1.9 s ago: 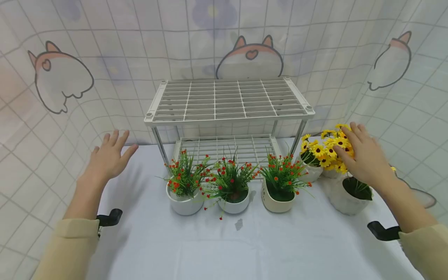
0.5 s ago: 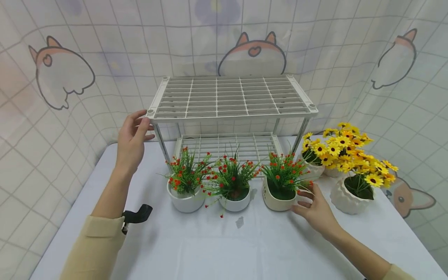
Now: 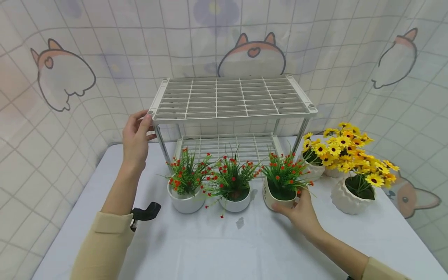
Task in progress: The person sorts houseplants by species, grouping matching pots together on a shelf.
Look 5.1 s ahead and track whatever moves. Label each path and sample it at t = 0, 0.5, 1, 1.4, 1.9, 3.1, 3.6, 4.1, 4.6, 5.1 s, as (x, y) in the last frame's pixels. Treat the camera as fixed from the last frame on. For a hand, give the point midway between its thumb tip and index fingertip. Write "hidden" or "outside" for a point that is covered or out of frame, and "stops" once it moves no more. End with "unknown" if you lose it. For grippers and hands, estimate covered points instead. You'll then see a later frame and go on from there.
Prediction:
red-flowered plant in cream Life pot: (281, 191) (282, 191) (284, 191) (286, 190) (287, 190) (285, 161) (271, 141) (258, 120) (233, 93) (208, 86)
right hand: (280, 189) (279, 187) (283, 187) (285, 186) (288, 188) (287, 168) (274, 148) (263, 127) (239, 105) (214, 93)

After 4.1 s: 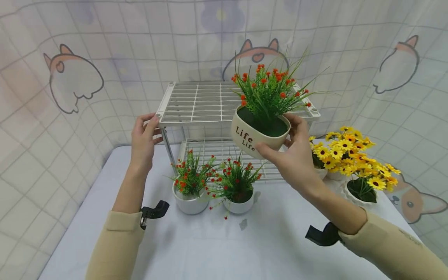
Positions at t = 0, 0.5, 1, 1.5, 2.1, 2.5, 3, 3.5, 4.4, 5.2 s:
red-flowered plant in cream Life pot: (262, 123) (238, 97) (213, 90) (197, 84) (187, 80) stops
right hand: (267, 130) (244, 108) (220, 97) (204, 93) (193, 87) (192, 91) (207, 118) (234, 138) (273, 165) (258, 189)

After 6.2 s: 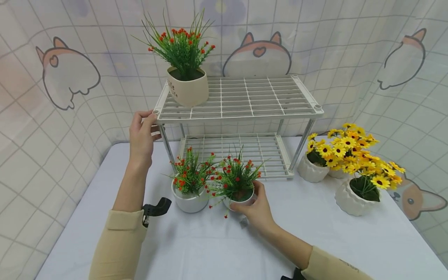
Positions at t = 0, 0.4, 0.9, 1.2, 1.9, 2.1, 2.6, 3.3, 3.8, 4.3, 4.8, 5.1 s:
red-flowered plant in small round white pot: (239, 193) (243, 191) (254, 184) (260, 176) (266, 134) (267, 115) (250, 84) (240, 76) (238, 72) stops
right hand: (240, 189) (243, 189) (253, 183) (258, 176) (264, 134) (265, 117) (250, 92) (240, 81) (239, 77) (243, 79) (240, 116) (240, 139)

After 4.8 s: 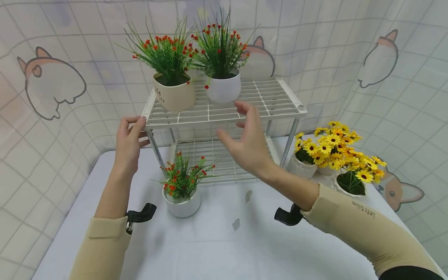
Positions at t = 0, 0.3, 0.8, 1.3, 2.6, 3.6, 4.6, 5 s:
red-flowered plant in ribbed white pot: (182, 195) (182, 195) (182, 195) (182, 195) (181, 195) (190, 195) (209, 193) (225, 184)
right hand: (225, 118) (228, 140) (225, 178) (222, 195) (187, 193) (193, 191) (210, 188) (224, 180)

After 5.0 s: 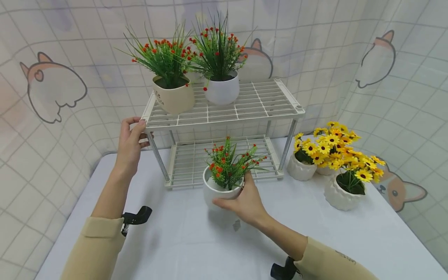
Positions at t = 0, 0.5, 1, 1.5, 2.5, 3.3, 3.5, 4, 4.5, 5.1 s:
red-flowered plant in ribbed white pot: (224, 184) (244, 166) (257, 145) (276, 111) (278, 80) (271, 73) stops
right hand: (224, 181) (243, 162) (254, 141) (272, 107) (276, 85) (271, 79) (271, 77) (273, 83) (282, 99) (299, 134)

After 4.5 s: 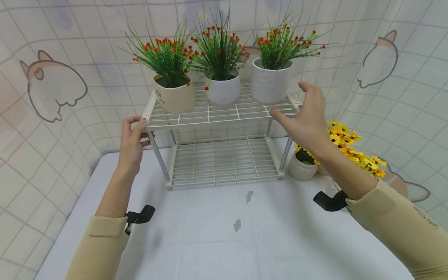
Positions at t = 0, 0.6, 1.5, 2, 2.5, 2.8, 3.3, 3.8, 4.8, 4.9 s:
yellow daisies in scalloped white pot: (348, 184) (348, 184) (348, 184) (348, 184) (348, 184) (347, 183) (348, 184) (344, 186) (297, 188) (289, 187)
right hand: (283, 98) (301, 134) (324, 177) (338, 186) (350, 189) (347, 187) (345, 183) (341, 186) (294, 188) (287, 187)

